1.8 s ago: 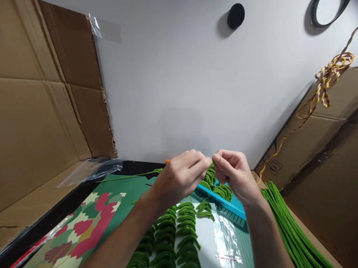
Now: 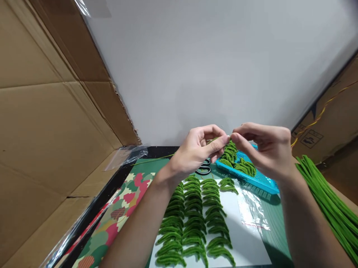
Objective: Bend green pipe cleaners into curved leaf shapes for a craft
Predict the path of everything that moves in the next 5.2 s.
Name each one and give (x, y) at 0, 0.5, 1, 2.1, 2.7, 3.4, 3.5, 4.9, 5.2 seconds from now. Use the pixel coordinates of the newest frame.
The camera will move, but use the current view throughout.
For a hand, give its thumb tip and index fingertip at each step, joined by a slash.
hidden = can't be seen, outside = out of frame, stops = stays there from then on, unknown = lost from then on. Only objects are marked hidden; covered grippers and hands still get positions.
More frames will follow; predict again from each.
green pipe cleaner leaf: (219, 139) (217, 137) (216, 140) (229, 129) (232, 129) (232, 128) (232, 128) (230, 127) (233, 130)
left hand: (237, 137)/(227, 144) (226, 133)/(224, 143) (235, 140)/(230, 145) (236, 137)/(234, 147) (237, 139)/(229, 153) (239, 143)/(229, 159) (238, 142)/(230, 158) (237, 139)/(229, 156) (238, 141)/(232, 156)
right hand: (230, 139)/(233, 145) (230, 131)/(228, 138) (229, 136)/(232, 147) (232, 124)/(227, 123) (238, 119)/(234, 118) (229, 127)/(223, 121) (226, 128)/(223, 124) (228, 128)/(227, 122) (236, 124)/(236, 118)

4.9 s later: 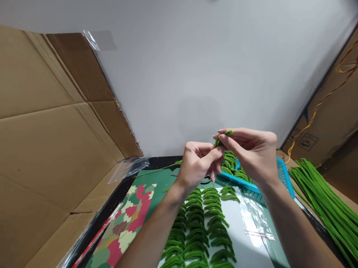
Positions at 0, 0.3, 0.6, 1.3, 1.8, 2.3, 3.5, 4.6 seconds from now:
green pipe cleaner leaf: (223, 138) (226, 141) (226, 140) (212, 134) (202, 128) (207, 128) (212, 139) (216, 146)
left hand: (230, 149)/(225, 165) (231, 151)/(228, 165) (228, 146)/(224, 148) (207, 139)/(210, 134) (202, 135)/(203, 128) (204, 135)/(205, 130) (211, 136)/(211, 133) (221, 142)/(215, 145)
right hand: (221, 139)/(220, 134) (228, 136)/(227, 131) (231, 136)/(229, 128) (237, 140)/(237, 117) (222, 153)/(211, 127) (221, 151)/(211, 126) (225, 148)/(216, 143) (224, 148)/(219, 150)

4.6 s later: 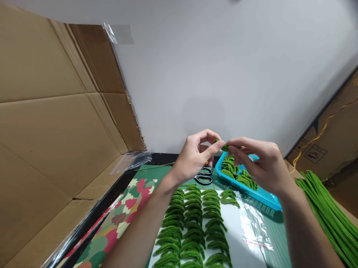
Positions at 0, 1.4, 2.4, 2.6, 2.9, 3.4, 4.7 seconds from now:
green pipe cleaner leaf: (223, 147) (219, 153) (220, 154) (219, 153) (217, 150) (213, 152) (221, 146)
left hand: (229, 143)/(223, 145) (225, 144)/(219, 158) (227, 146)/(218, 156) (227, 145)/(217, 156) (224, 140)/(213, 152) (220, 139)/(212, 156) (221, 139)/(218, 138)
right hand: (232, 150)/(226, 151) (220, 153)/(224, 165) (221, 155)/(223, 168) (219, 156)/(221, 167) (214, 155)/(211, 162) (213, 157)/(213, 170) (226, 156)/(216, 143)

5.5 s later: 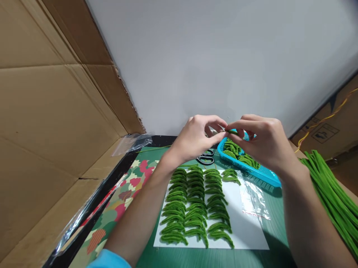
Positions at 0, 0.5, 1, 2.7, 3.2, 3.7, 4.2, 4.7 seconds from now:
green pipe cleaner leaf: (229, 132) (235, 182) (233, 186) stops
short green pipe cleaner piece: hidden hidden hidden hidden hidden hidden (210, 134) (213, 123)
left hand: (228, 134)/(229, 130) (209, 123)/(207, 131) (207, 124)/(205, 132) unknown
right hand: (228, 133)/(225, 132) (238, 174)/(239, 180) (236, 176)/(236, 178) (208, 156)/(204, 150) unknown

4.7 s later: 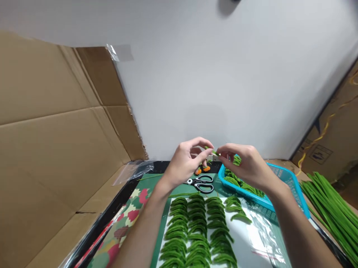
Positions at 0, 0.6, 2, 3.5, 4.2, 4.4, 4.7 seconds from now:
short green pipe cleaner piece: (213, 152) (210, 149) (216, 145) (220, 143) (222, 148) (223, 149) (224, 157)
left hand: (216, 151)/(213, 151) (208, 141)/(205, 145) (215, 148)/(214, 152) (229, 151)/(227, 163) (222, 146)/(224, 151) (222, 148)/(223, 151) (226, 152)/(225, 156)
right hand: (221, 157)/(218, 159) (217, 157)/(214, 161) (223, 149)/(222, 153) (221, 144)/(223, 156) (224, 152)/(221, 149) (228, 153)/(221, 141) (230, 159)/(226, 157)

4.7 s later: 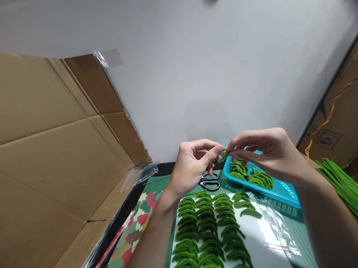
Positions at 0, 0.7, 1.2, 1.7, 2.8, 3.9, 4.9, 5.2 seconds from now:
short green pipe cleaner piece: (224, 153) (223, 141) (219, 146) (218, 146) (220, 144) (220, 148) (221, 143) (220, 144)
left hand: (226, 148)/(226, 152) (224, 147)/(220, 137) (219, 142)/(216, 146) (216, 141)/(212, 148) (215, 140)/(216, 149) (219, 143)/(212, 157) (223, 143)/(218, 148) (224, 143)/(220, 148)
right hand: (231, 155)/(227, 153) (229, 149)/(226, 147) (228, 149)/(225, 156) (229, 148)/(225, 155) (231, 147)/(227, 152) (227, 149)/(222, 151) (226, 148)/(225, 149) (222, 156)/(222, 155)

